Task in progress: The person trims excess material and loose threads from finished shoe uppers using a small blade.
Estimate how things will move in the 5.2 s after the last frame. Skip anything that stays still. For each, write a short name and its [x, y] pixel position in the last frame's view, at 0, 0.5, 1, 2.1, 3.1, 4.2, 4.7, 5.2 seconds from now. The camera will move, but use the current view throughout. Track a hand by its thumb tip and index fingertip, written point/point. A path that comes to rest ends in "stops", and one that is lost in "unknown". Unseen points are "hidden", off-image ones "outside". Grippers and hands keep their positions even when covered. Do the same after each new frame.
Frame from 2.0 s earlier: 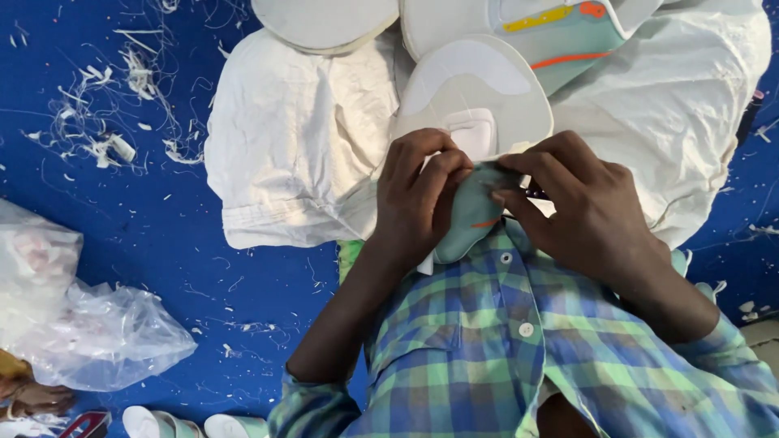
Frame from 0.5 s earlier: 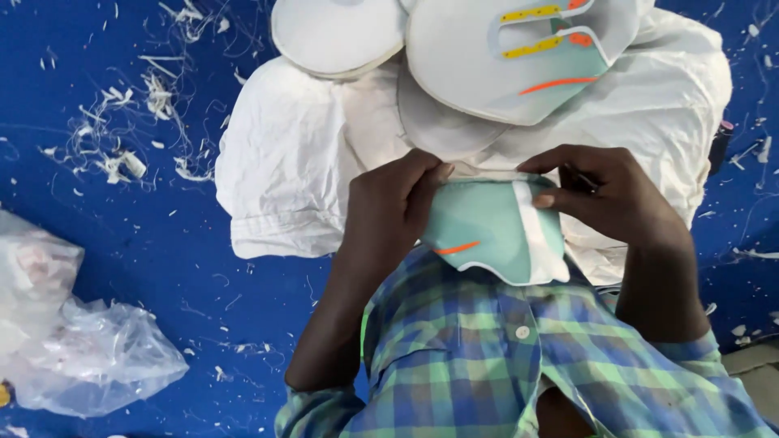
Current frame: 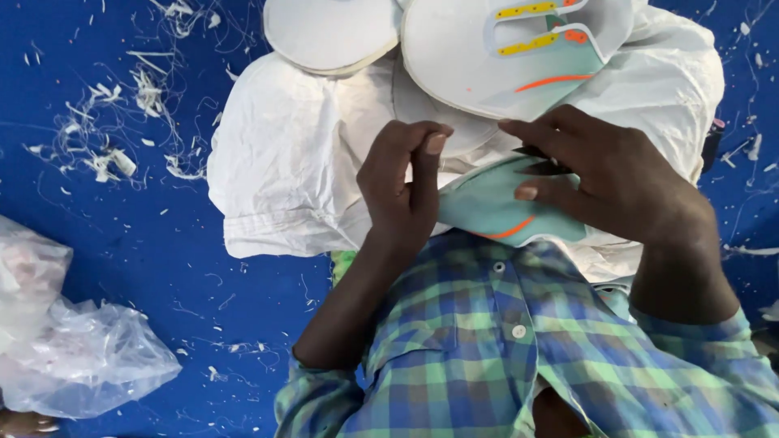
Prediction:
white and mint shoe upper: [505, 201] [488, 199] [486, 197] [489, 188] stops
small dark thread snips: [544, 162] [508, 179] hidden [496, 214] [496, 216] [496, 220] [535, 197] [582, 170]
left hand: [446, 137]/[447, 134] [489, 145]/[488, 144] [447, 139]/[451, 135] [487, 230]/[481, 224] [489, 221]/[474, 214] [487, 225]/[484, 213] [490, 228]/[489, 214] [502, 229]/[496, 217]
right hand: [521, 195]/[506, 130] [500, 204]/[491, 177] [513, 205]/[497, 190] [502, 237]/[503, 224] [496, 237]/[513, 213] [501, 237]/[505, 220] [508, 239]/[505, 216] [514, 239]/[515, 220]

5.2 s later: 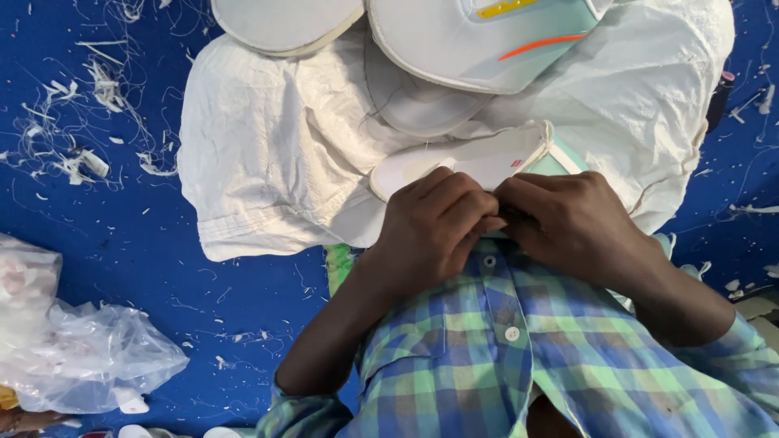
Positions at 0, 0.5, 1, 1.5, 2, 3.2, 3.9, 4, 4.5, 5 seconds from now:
white and mint shoe upper: [481, 173] [544, 161] [466, 35] [464, 45] outside [444, 4] [442, 8] [441, 0] [444, 11] [456, 16]
small dark thread snips: [576, 150] [639, 110] [585, 155] [597, 128] [609, 97] [441, 44] [580, 42] [575, 43] [477, 54] [504, 42]
left hand: [491, 219]/[483, 208] [475, 213]/[476, 179] [333, 81]/[357, 40] [343, 84]/[341, 46] [368, 96]/[362, 34] [418, 39]/[414, 41] [481, 46]/[479, 28] [474, 45]/[472, 42] [438, 15]/[432, 19] [359, 29]/[358, 25]
right hand: [507, 225]/[508, 205] [618, 125]/[627, 70] [604, 72]/[586, 29] [564, 99]/[577, 45] [598, 30]/[582, 13] [443, 58]/[446, 36] [557, 45]/[579, 17] [553, 53]/[572, 28] [469, 66]/[479, 36] [495, 51]/[508, 30]

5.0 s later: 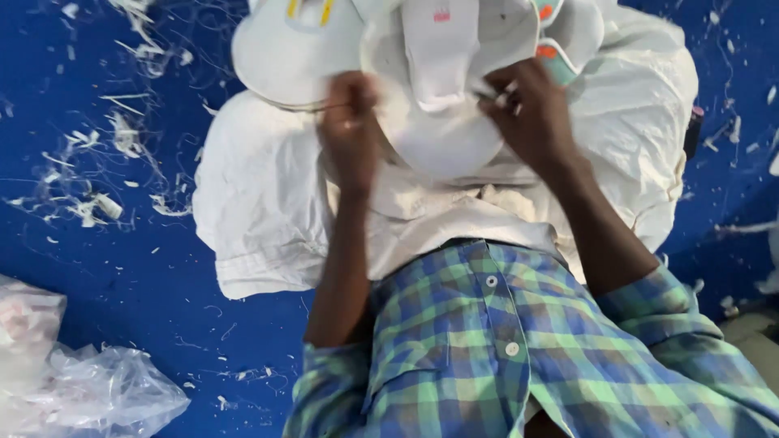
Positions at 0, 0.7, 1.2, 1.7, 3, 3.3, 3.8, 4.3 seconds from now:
white and mint shoe upper: [448, 73] [449, 72] [440, 68] [428, 81] [426, 85] [438, 83] [482, 82] [474, 177]
small dark thread snips: [493, 95] [550, 73] [544, 75] [541, 77] [551, 67] [522, 77] [617, 78] [593, 134]
left hand: [361, 87]/[360, 83] [442, 60]/[405, 28] [463, 99]/[451, 89] [498, 45]/[494, 36] [478, 147]/[482, 140] [428, 161]/[432, 151] [281, 119]/[176, 103] [395, 96]/[383, 80]
right hand: [485, 102]/[496, 84] [527, 76]/[542, 48] [523, 79]/[530, 57] [517, 79]/[523, 62] [523, 73]/[550, 33] [496, 82]/[515, 58] [578, 65]/[581, 50] [561, 135]/[565, 72]

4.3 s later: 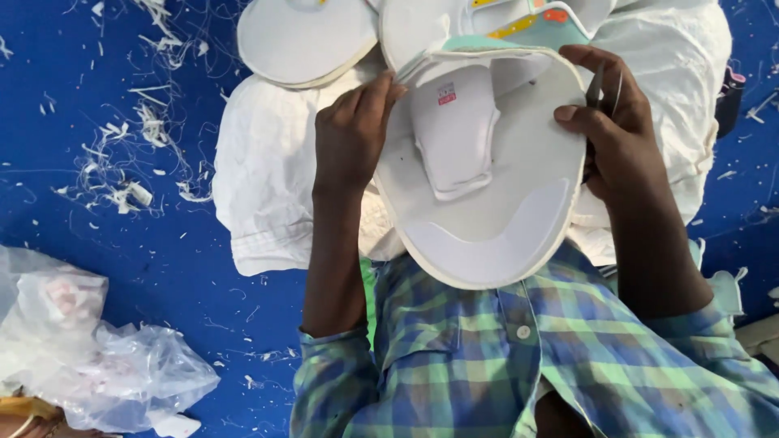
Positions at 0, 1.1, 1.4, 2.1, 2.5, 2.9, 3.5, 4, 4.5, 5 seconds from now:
white and mint shoe upper: [477, 164] [469, 91] [440, 83] hidden hidden hidden hidden hidden hidden hidden
white and mint shoe upper: [499, 18] [499, 18] [499, 18] [499, 18] [506, 28] [497, 46] [324, 128] [313, 139] [395, 165] [438, 137]
small dark thread snips: [599, 116] [585, 103] [576, 97] [559, 86] [552, 80] [587, 79] [430, 30] [395, 49] hidden hidden
left hand: [397, 87]/[384, 72] [363, 144]/[386, 121] [341, 135]/[364, 118] [369, 121]/[384, 91] [356, 124]/[367, 94] [417, 128]/[405, 101] [299, 154]/[224, 96] [275, 175]/[213, 124] [276, 169]/[279, 109] [317, 157]/[308, 83]
right hand: [565, 118]/[568, 53] [548, 105]/[609, 29] [531, 118]/[559, 65] outside [542, 96]/[551, 63] [554, 93]/[567, 63] [429, 44]/outside [390, 55]/[375, 25] [395, 91]/[377, 56] [498, 106]/[496, 60]

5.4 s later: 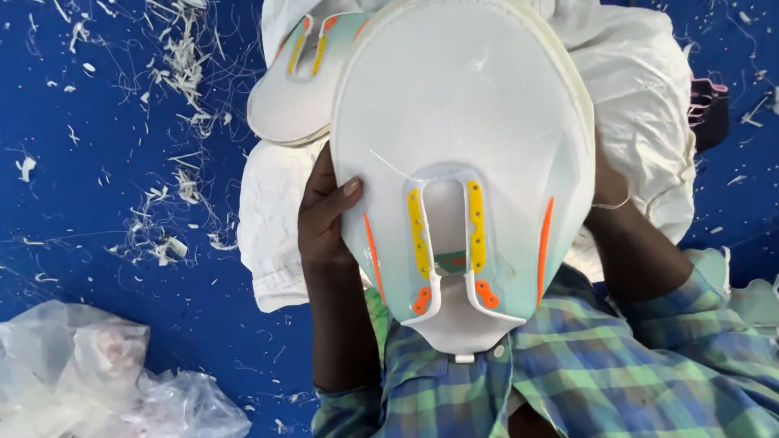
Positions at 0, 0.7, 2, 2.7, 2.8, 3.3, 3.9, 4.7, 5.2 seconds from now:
white and mint shoe upper: [460, 176] [436, 145] [446, 139] [439, 142] [439, 141] [442, 146] [446, 141] [445, 139] [434, 146]
small dark thread snips: hidden [514, 145] [523, 138] [485, 139] [468, 135] [463, 134] [459, 128] [448, 133] [456, 185]
left hand: [357, 188]/[353, 128] [427, 129]/[381, 67] unknown
right hand: [552, 146]/[554, 103] [487, 150]/[491, 133] [499, 150]/[501, 133] [481, 143]/[483, 117] [467, 143]/[469, 123] [461, 138]/[465, 126] [457, 137]/[462, 123] [450, 140]/[452, 130] [449, 201]/[440, 157]

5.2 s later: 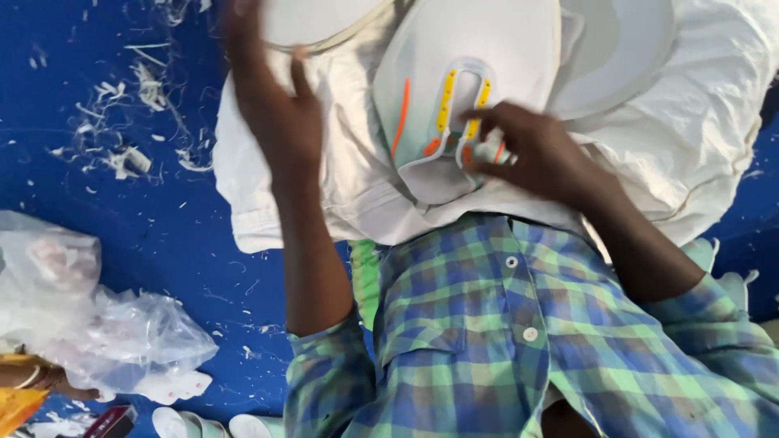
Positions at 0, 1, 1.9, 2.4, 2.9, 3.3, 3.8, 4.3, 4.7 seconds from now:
white and mint shoe upper: [465, 91] [496, 76] [434, 211] [430, 212] [466, 218] [461, 226] [454, 217] [504, 164] [478, 117]
small dark thread snips: [484, 144] [652, 95] [533, 170] [532, 174] [538, 174] [518, 192] [548, 187] [640, 137] [654, 101]
left hand: [302, 45]/[254, 10] [479, 84]/[479, 62] [437, 122]/[438, 119] [444, 187]/[401, 184] [492, 136]/[472, 142] [515, 147]/[482, 167] [433, 144]/[397, 90] [457, 136]/[450, 63] [364, 79]/[380, 58]
right hand: [473, 162]/[470, 107] [615, 87]/[611, 36] [494, 193]/[515, 175] [492, 197]/[513, 175] [506, 195]/[503, 144] [502, 199]/[496, 181] [510, 203]/[503, 166] [598, 151]/[620, 94] [638, 64]/[659, 26]

